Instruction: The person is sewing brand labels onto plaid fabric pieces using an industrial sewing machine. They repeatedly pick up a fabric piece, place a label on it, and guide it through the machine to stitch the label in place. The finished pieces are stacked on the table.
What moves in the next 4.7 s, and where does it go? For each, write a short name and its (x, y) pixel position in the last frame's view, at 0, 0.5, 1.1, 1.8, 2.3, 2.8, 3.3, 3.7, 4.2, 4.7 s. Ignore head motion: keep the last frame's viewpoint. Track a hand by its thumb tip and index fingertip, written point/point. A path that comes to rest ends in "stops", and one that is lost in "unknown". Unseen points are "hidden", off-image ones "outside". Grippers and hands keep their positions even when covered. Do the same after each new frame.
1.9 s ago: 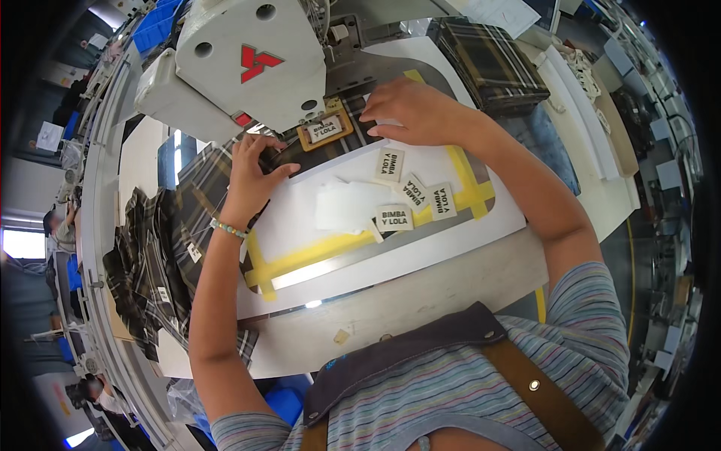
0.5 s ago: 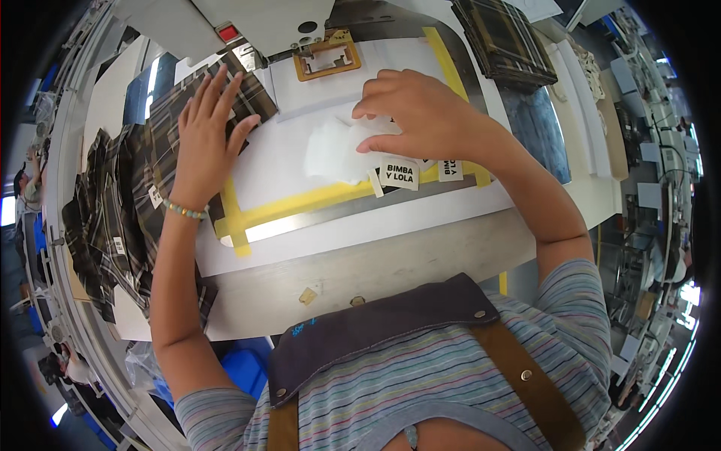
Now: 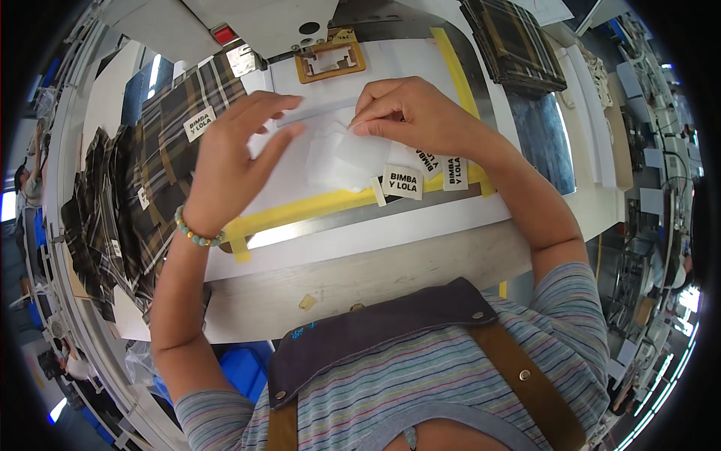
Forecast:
thin white backing sheet: (340, 147) (352, 118) (348, 98) (366, 94) (352, 88) (339, 82) (334, 78) (331, 70) (334, 68) (334, 60)
cream BIMBA Y LOLA label: (407, 118) (407, 118) (407, 118) (407, 118) (407, 118) (407, 118) (407, 118) (412, 101) (401, 113) (401, 113)
left hand: (297, 132)/(294, 94) (339, 124)/(337, 103) (308, 104)/(312, 85) (337, 136)/(351, 106) (339, 139)/(349, 106) (352, 140)/(338, 85) (340, 126)/(333, 79) (318, 126)/(323, 97) (327, 124)/(337, 84) (335, 130)/(343, 103)
right hand: (362, 135)/(356, 130) (367, 104)/(367, 103) (380, 87)/(386, 88) (398, 83)/(390, 69) (378, 108)/(371, 76) (371, 101)/(365, 73) (373, 136)/(374, 95) (358, 175)/(336, 142) (432, 102)/(428, 83) (409, 128)/(411, 120)

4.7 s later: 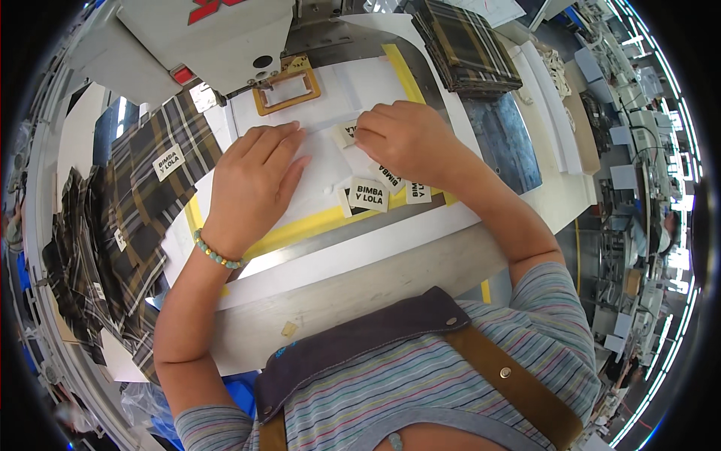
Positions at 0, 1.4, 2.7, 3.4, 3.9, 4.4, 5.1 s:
plaid fabric piece: (469, 45) (469, 24) (372, 115) (370, 104) (331, 99) (382, 101) (377, 94)
left hand: (297, 158)/(302, 132) (302, 162)/(309, 137) (316, 145)/(326, 134) (320, 153)/(334, 145) (275, 159)/(290, 143) (311, 144)/(321, 128) (303, 155)/(297, 119)
right hand: (369, 148)/(370, 140) (479, 46)/(478, 44) (452, 81)/(457, 84) (426, 139)/(419, 127) (378, 119)/(380, 117) (418, 142)/(418, 138) (417, 137)/(415, 136)

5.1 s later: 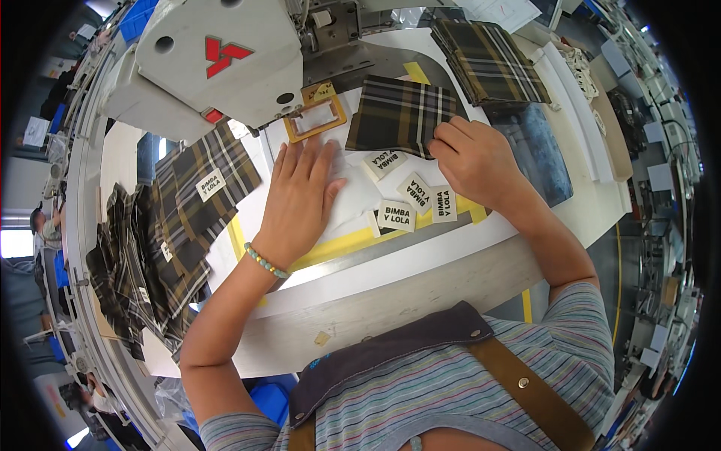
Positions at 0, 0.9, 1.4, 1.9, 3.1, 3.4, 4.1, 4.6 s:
plaid fabric piece: (401, 116) (402, 118) (387, 114) (359, 117) (322, 125) (320, 126) stops
left hand: (335, 178)/(327, 144) (349, 169)/(354, 139) (328, 169)/(338, 155) (312, 179)/(320, 162) (284, 190)/(294, 161) (274, 190)/(279, 163) (276, 204)/(280, 185) (281, 205)/(286, 177)
right hand: (442, 157)/(441, 156) (439, 158)/(436, 156) (429, 147)/(427, 145) (409, 139)/(409, 138) (367, 108)/(352, 86) (383, 118)/(366, 100) (408, 148)/(378, 128) (400, 150)/(378, 130)

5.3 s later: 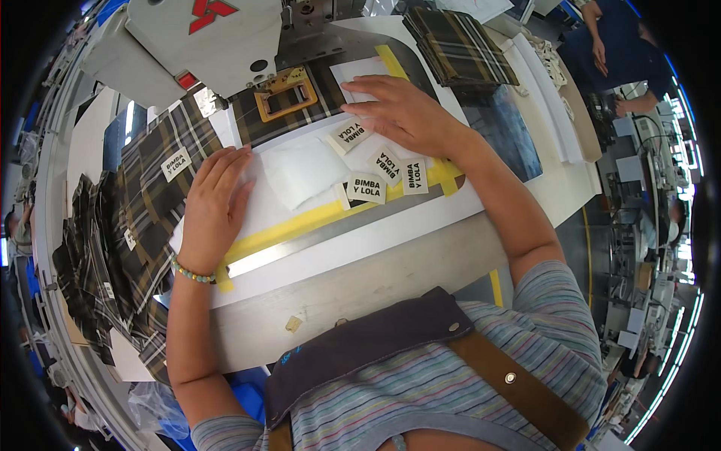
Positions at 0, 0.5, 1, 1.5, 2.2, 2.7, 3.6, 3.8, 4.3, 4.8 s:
cream BIMBA Y LOLA label: (349, 134) (350, 137) (350, 135) (302, 132) (311, 136) (312, 136) (311, 142) (312, 146) (301, 122) (309, 121)
left hand: (243, 185)/(248, 155) (241, 181)/(245, 155) (311, 148)/(308, 133) (307, 140)/(288, 106) (301, 141)/(301, 129) (303, 141)/(302, 135) (303, 143)/(301, 137) (306, 144)/(304, 139) (301, 136)/(297, 126) (306, 139)/(297, 131)
right hand: (365, 125)/(348, 110) (356, 128)/(358, 121) (352, 117)/(358, 113) (324, 119)/(318, 106) (321, 133)/(312, 123) (319, 135)/(312, 127) (315, 139)/(314, 134) (317, 143)/(315, 139) (316, 126)/(311, 115) (321, 114)/(313, 109)

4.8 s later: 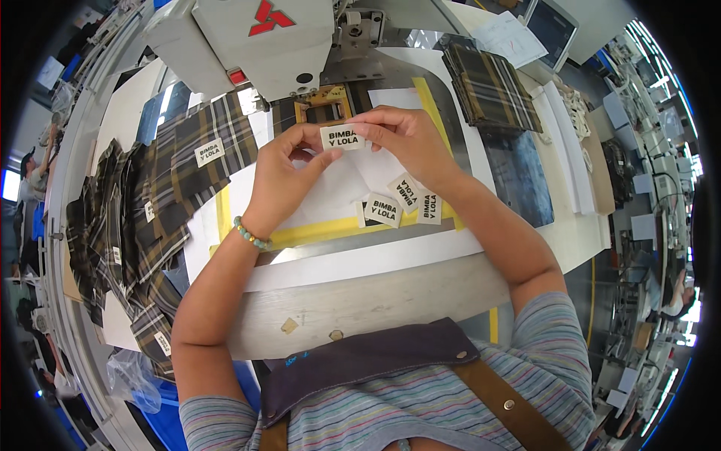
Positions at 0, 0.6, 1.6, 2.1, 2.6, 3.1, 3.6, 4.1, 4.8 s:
cream BIMBA Y LOLA label: (342, 138) (339, 143) (323, 112) (322, 112) (323, 112) (323, 113) stops
left hand: (336, 154)/(329, 145) (327, 151)/(323, 149) (315, 156)/(317, 124) (312, 158)/(317, 124) (315, 158)/(318, 123) (313, 159)/(318, 125) (305, 152)/(304, 128) (299, 153)/(296, 123) (296, 158)/(296, 122)
right hand: (354, 133)/(347, 127) (356, 137)/(352, 130) (335, 106)/(334, 102) (354, 116)/(345, 114) (361, 123)/(348, 119) (355, 126)/(343, 119) (342, 132)/(319, 124) stops

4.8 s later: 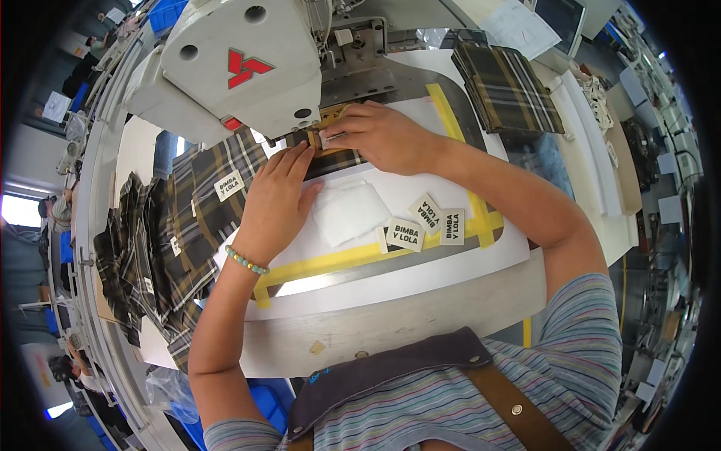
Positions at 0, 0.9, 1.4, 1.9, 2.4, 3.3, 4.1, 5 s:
left hand: (314, 184)/(309, 148) (312, 182)/(305, 144) (272, 190)/(273, 161) (307, 189)/(317, 160) (323, 160)/(335, 134) (322, 159)/(332, 143) (322, 166)/(336, 142) (318, 159)/(332, 137)
right hand: (359, 147)/(332, 144) (355, 141)/(328, 141) (378, 122)/(354, 117) (414, 113)/(395, 107) (372, 138)/(351, 138) (372, 145)/(354, 142) (410, 133)/(395, 127) (422, 114)/(409, 110)

